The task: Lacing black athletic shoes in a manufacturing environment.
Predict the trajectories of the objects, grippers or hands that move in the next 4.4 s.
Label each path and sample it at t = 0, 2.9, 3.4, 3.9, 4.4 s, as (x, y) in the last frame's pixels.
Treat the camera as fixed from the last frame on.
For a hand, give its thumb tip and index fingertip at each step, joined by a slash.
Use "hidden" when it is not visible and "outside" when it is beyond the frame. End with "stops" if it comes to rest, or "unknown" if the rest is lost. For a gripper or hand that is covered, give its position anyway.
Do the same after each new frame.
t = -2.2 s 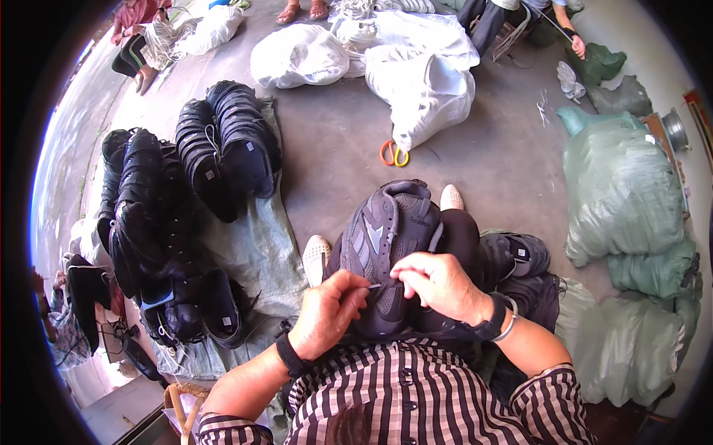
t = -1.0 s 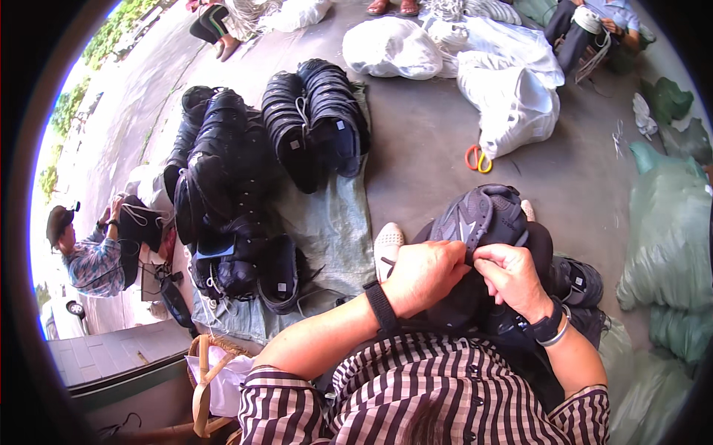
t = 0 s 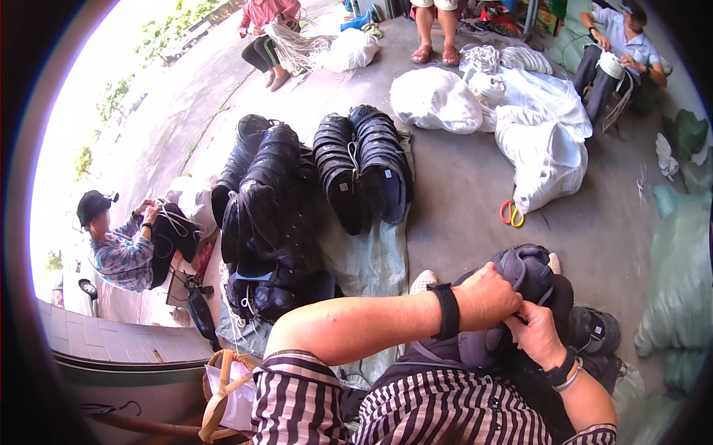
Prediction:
black shoelace: (517, 317) (611, 317) (515, 313) (510, 321) (516, 325)
left hand: (498, 316)/(501, 306) (544, 319)/(540, 323) (486, 301)/(491, 292) (472, 309)/(474, 312) (482, 326)/(472, 320)
right hand: (506, 320)/(504, 315) (701, 279)/(701, 267) (534, 321)/(526, 327) (520, 334)/(516, 343) (533, 331)/(527, 347)

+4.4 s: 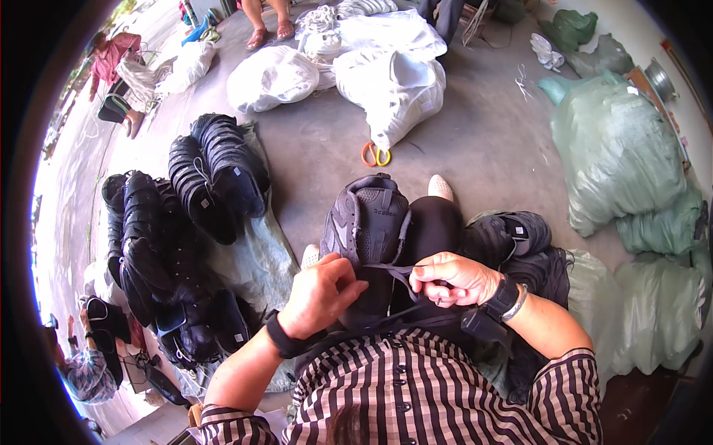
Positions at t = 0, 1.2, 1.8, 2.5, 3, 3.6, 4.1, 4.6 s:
black athletic shoe upper: (368, 243) (367, 239) (366, 243) (364, 242) (351, 249) (359, 210) (372, 244) (372, 244)
black shoelace: (392, 270) (405, 256) (385, 218) (410, 175) hidden hidden hidden (411, 237)
left hand: (357, 286)/(343, 284) (379, 284)/(377, 272) (364, 293)/(358, 273) (364, 298)/(342, 266) (366, 297)/(377, 280) (370, 283)/(368, 275) (338, 256)/(348, 238) (309, 212)/(318, 221)
right hand: (416, 270)/(418, 288) (420, 247)/(412, 253) (404, 159)/(394, 168) (429, 91)/(412, 92) (507, 188)/(479, 157) (417, 315)/(416, 287) (475, 272)/(458, 248) (517, 235)/(505, 215)

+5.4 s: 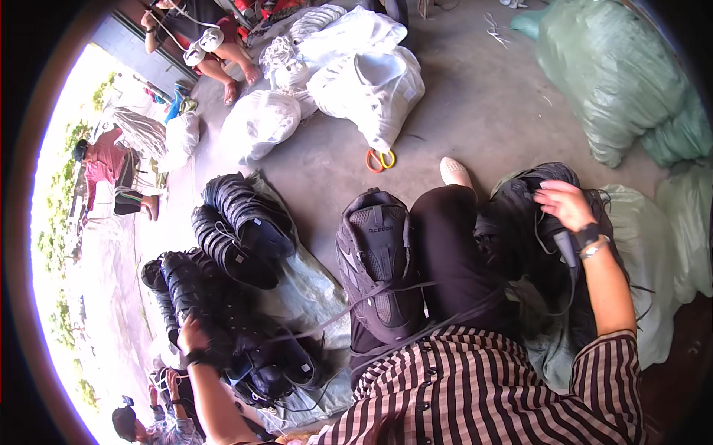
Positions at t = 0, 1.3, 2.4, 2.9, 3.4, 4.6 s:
left hand: (174, 329)/(179, 324) (359, 291)/(362, 297) (361, 281)/(362, 269) (361, 292)/(357, 276) (391, 239)/(390, 237) (368, 250)/(366, 247)
right hand: (549, 194)/(542, 187) (409, 275)/(408, 269) (416, 277)/(416, 273) (414, 278)/(408, 272) (418, 277)/(412, 273) (397, 299)/(377, 279)

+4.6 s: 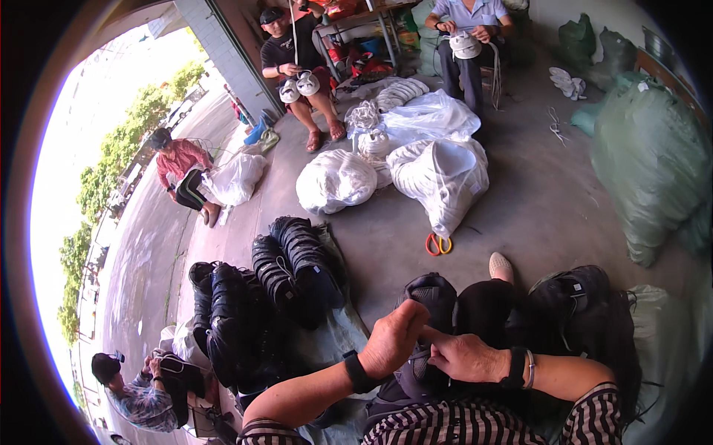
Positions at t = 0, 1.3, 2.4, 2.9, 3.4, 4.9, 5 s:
black shoelace: hidden (443, 342) (449, 337) (425, 343) (407, 331) (431, 334) (434, 334)
left hand: (423, 317)/(422, 314) (406, 358)/(416, 346) (398, 349)/(387, 338) (377, 336)/(372, 335) (305, 284)/(300, 289) (391, 340)/(393, 333) (413, 349)/(417, 343)
right hand: (433, 360)/(423, 341) (458, 389)/(454, 384) (522, 297)/(516, 297) (461, 353)/(461, 351) (451, 334)/(448, 336) (464, 322)/(470, 319) (459, 326)/(466, 322)

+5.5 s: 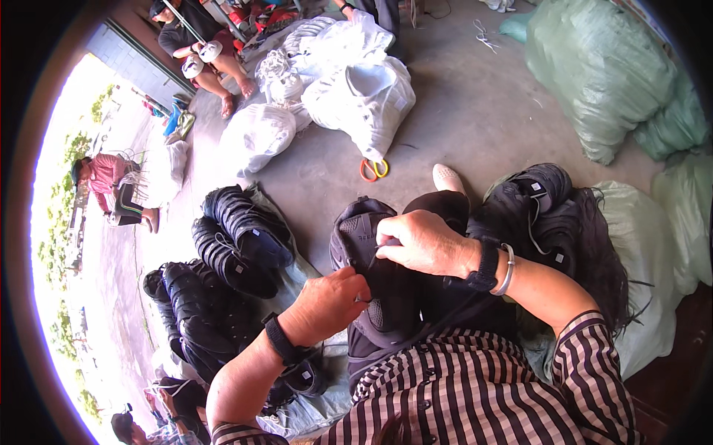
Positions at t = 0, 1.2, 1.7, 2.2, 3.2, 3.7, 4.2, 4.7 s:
black shoelace: (373, 291) (373, 270) (374, 269) (379, 276) (372, 279) (376, 278) (398, 293) hidden
left hand: (362, 303)/(360, 300) (336, 278)/(335, 272) (336, 281)/(328, 279) (317, 286)/(320, 273) (342, 287)/(345, 287) (348, 278)/(348, 283) (349, 273)/(343, 265) (355, 285)/(356, 273)
right hand: (381, 251)/(388, 243) (423, 225)/(425, 230) (413, 236)/(412, 234) (476, 223)/(476, 224) (402, 276)/(409, 271) (407, 268)/(411, 265) (403, 262)/(402, 257) (406, 267)/(404, 258)

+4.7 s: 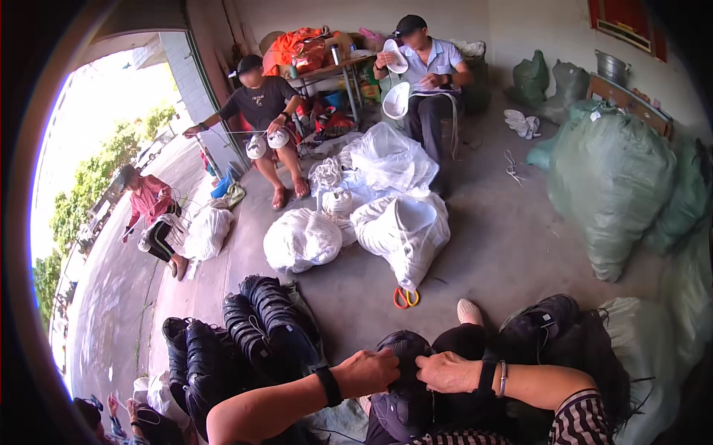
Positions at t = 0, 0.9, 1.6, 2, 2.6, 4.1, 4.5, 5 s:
black shoelace: hidden hidden (419, 368) (414, 382) (415, 382) (411, 379) (402, 381) (399, 378)
left hand: (384, 391)/(387, 382) (394, 345)/(400, 351) (281, 322)/(301, 322) (283, 350)/(291, 343) (389, 398)/(384, 391) (374, 381)/(368, 383) (347, 354)/(347, 359) (340, 353)/(341, 355)
right hand: (429, 382)/(429, 375) (392, 371)/(388, 370) (556, 275)/(546, 289) (576, 292)/(570, 303) (451, 423)/(450, 421) (425, 400)/(430, 394) (433, 389)/(435, 383) (432, 375)/(432, 372)

